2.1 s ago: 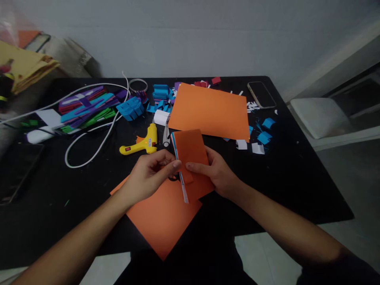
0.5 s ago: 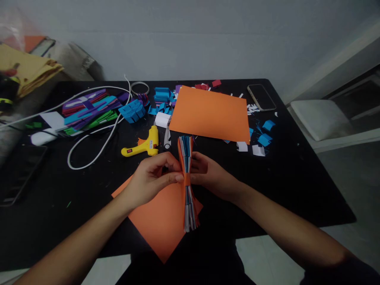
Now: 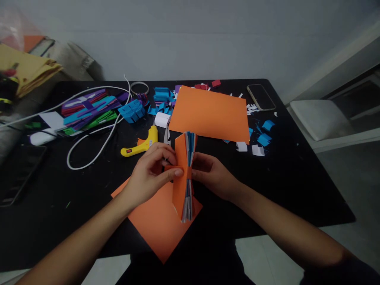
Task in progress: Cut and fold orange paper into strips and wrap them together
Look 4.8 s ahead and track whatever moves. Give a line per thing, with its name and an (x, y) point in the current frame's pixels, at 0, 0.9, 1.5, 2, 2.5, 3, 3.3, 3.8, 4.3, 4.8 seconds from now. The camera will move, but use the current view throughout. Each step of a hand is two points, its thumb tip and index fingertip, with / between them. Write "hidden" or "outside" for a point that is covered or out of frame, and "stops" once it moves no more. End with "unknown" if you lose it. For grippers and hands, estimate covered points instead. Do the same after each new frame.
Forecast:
orange paper booklet with wrap strip: (185, 176) (181, 156) (187, 154) (189, 155) (188, 155) (185, 155) (185, 154) (185, 153) (192, 151) (195, 147)
yellow hot glue gun: (145, 144) (145, 144) (145, 144) (145, 144) (145, 144) (145, 144) (145, 144) (145, 144) (148, 143) (145, 135)
left hand: (185, 168)/(176, 168) (176, 158)/(160, 152) (177, 155)/(168, 159) (176, 158)/(174, 165) (175, 157)/(169, 164) (178, 157)/(169, 164) (176, 154)/(168, 163) (174, 155)/(168, 165) (141, 148)/(145, 137) (143, 145)/(142, 135)
right hand: (186, 174)/(185, 167) (192, 156)/(191, 157) (195, 150)/(194, 153) (195, 150)/(194, 152) (193, 151)/(194, 154) (190, 156)/(191, 153) (191, 158)/(190, 151) (191, 157)/(190, 149) (196, 150)/(193, 148) (200, 147)/(197, 144)

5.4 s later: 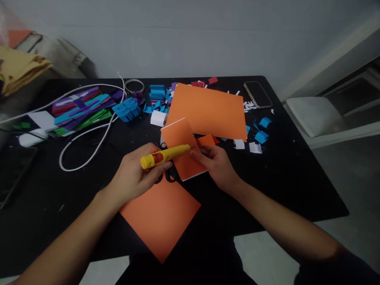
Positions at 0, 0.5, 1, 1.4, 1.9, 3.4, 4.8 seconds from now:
orange paper booklet with wrap strip: (185, 150) (185, 150) (188, 144) (192, 141) (199, 134) (184, 147) (184, 151)
yellow hot glue gun: (163, 157) (164, 157) (162, 155) (161, 153) (155, 147) (142, 144) (142, 144)
left hand: (169, 162)/(163, 167) (170, 162)/(164, 167) (169, 161)/(160, 167) (167, 159)/(157, 166) (161, 151)/(154, 153) (169, 162)/(169, 172) (170, 155)/(167, 163)
right hand: (191, 151)/(187, 144) (190, 152)/(187, 144) (193, 147)/(192, 142) (197, 144)/(197, 140) (204, 138)/(204, 135) (190, 154)/(190, 144) (190, 155)/(188, 147)

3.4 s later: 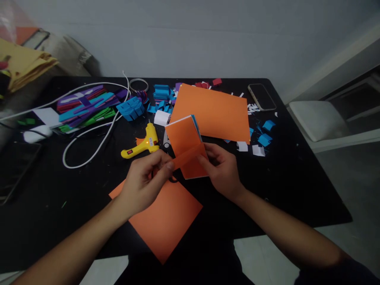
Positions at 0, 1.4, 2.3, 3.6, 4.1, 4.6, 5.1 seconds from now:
orange paper booklet with wrap strip: (188, 147) (187, 151) (188, 153) (185, 156) (185, 157) (202, 144) (208, 138)
left hand: (173, 162)/(172, 172) (173, 155)/(170, 164) (178, 161)/(169, 169) (181, 160)/(175, 156) (181, 161)/(176, 156) (153, 145)/(155, 143) (171, 169)/(156, 167)
right hand: (194, 155)/(193, 144) (193, 156)/(191, 147) (196, 149)/(194, 153) (192, 154)/(190, 156) (189, 160)/(187, 155) (202, 142)/(200, 139) (208, 137)/(210, 133)

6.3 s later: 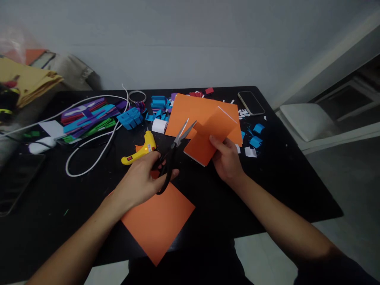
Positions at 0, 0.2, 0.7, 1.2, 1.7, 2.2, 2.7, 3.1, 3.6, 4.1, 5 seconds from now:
orange paper booklet with wrap strip: (210, 137) (208, 137) (208, 139) (208, 140) (208, 138) (198, 148) (186, 164) (178, 157) (167, 166) stops
black-handled scissors: (175, 145) (179, 150) (180, 152) (180, 152) (176, 148) (175, 162) (185, 152) stops
left hand: (173, 171)/(162, 170) (174, 171)/(162, 172) (169, 171)/(161, 174) (167, 172)/(160, 177) (172, 169)/(157, 179) (172, 170)/(165, 172) (173, 162)/(176, 162) (179, 163)/(174, 157) (180, 173)/(173, 170) stops
right hand: (211, 135)/(210, 133) (209, 136)/(208, 133) (207, 137)/(208, 134) (207, 138)/(209, 136) (207, 137)/(209, 135) (197, 149)/(197, 145) (186, 166)/(182, 157) (188, 158)/(192, 153) (190, 168)/(189, 163) stops

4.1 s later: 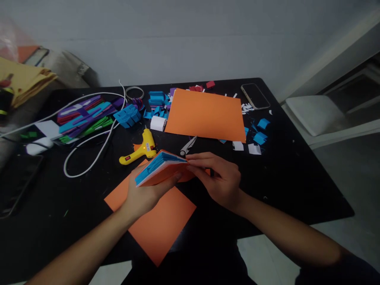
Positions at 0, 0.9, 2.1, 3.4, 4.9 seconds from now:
left hand: (178, 174)/(170, 173) (179, 172)/(172, 172) (181, 174)/(175, 172) (168, 173)/(182, 164) unknown
right hand: (191, 168)/(187, 166) (191, 168)/(188, 164) (193, 168)/(188, 167) (185, 162)/(189, 160) (189, 168)/(185, 167)

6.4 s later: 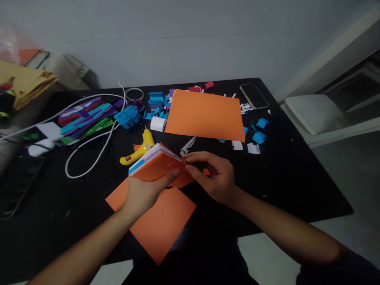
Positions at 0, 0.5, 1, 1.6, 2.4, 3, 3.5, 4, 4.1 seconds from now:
orange paper booklet with wrap strip: (161, 166) (161, 167) (163, 166) (182, 155) (181, 156) (181, 168) (168, 152) (174, 159) (173, 159)
left hand: (180, 168)/(169, 165) (182, 171)/(169, 166) (181, 171)/(169, 162) (174, 163)/(174, 153) (178, 164)/(174, 154) (167, 167)/(173, 167) (161, 155)/(163, 148) (164, 150)/(170, 147) (163, 149)/(170, 145)
right hand: (188, 167)/(185, 164) (188, 167)/(183, 161) (183, 176)/(182, 163) (192, 152)/(193, 149) (187, 160)/(190, 149) (194, 146)/(185, 155) (202, 141)/(205, 149) (190, 156)/(186, 154) (193, 155)/(187, 153)

